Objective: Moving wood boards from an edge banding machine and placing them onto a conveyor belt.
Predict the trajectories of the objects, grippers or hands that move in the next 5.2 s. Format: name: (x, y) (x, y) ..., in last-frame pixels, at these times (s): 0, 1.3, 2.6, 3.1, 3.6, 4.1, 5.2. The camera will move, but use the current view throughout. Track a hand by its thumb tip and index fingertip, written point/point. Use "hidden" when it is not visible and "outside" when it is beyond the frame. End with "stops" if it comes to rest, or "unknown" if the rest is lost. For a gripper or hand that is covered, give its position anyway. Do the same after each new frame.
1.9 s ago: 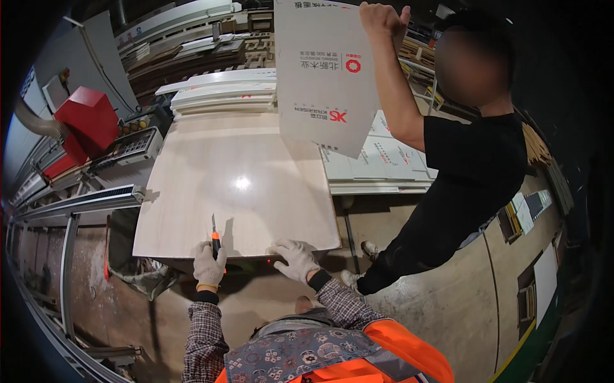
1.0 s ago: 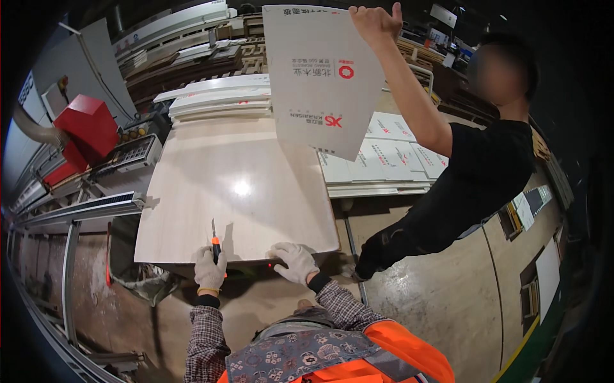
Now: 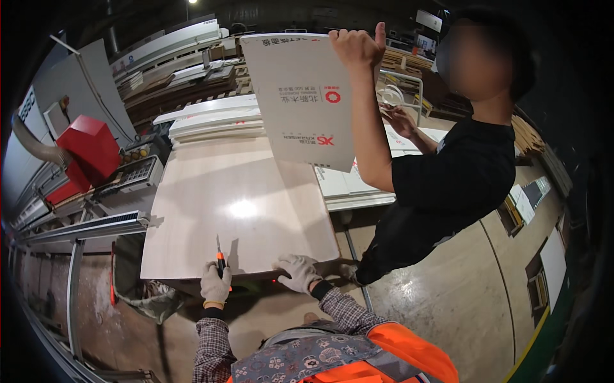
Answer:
left hand: (227, 270)/(218, 270) (227, 270)/(218, 271) (228, 269)/(219, 267) (226, 262)/(216, 258) stops
right hand: (282, 278)/(278, 266) (312, 314)/(309, 304) (324, 318)/(323, 311) (324, 319)/(323, 312) (324, 318)/(324, 314) (324, 319)/(323, 314) (336, 326)/(339, 324)

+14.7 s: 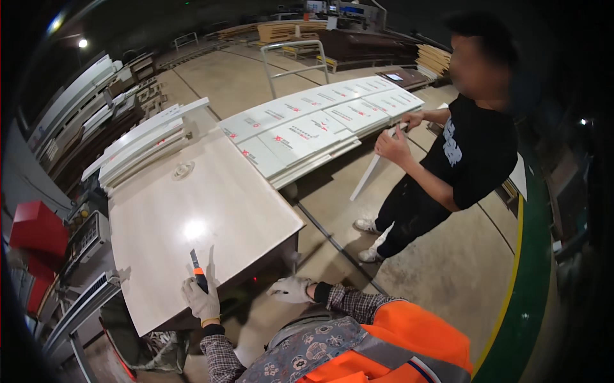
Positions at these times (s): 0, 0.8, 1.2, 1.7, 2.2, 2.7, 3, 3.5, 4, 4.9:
orange and black utility knife: (199, 274) (197, 280) (198, 282) (180, 301) outside outside (156, 336) (168, 283) (172, 253) (164, 272)
coiled edge banding scrap: (182, 170) (182, 170) (187, 173) (163, 287) (134, 359) hidden hidden hidden hidden hidden
left hand: (208, 280)/(195, 281) (208, 286)/(197, 288) (210, 285)/(199, 286) (190, 300)/(185, 301) outside outside (165, 342)/(169, 332) (172, 289)/(179, 284) (177, 273)/(176, 272) (174, 277)/(174, 281)
right hand: (277, 297)/(272, 294) (212, 231)/(207, 223) (187, 181)/(184, 174) (183, 287)/(175, 288) (146, 347)/(137, 356) (188, 359)/(179, 359) (183, 346)/(185, 341) (187, 304)/(185, 294) (187, 272)/(187, 261) (180, 276)/(168, 260)

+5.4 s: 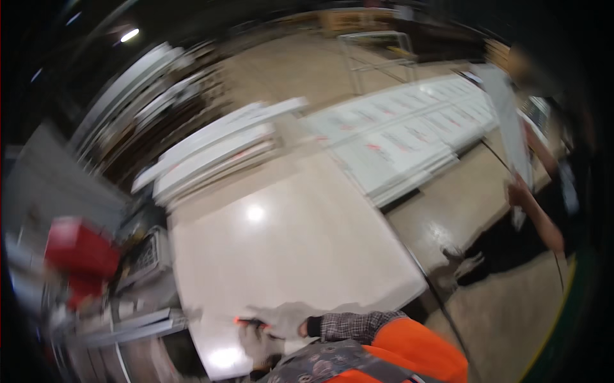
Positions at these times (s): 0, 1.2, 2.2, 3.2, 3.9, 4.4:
orange and black utility knife: (249, 323) (280, 288) (297, 337) outside outside outside
left hand: (263, 328)/(258, 322) (246, 340)/(238, 335) (238, 344)/(247, 337) outside outside outside
right hand: (266, 329)/(250, 308) (293, 300)/(297, 303) (332, 328)/(307, 331) outside outside outside

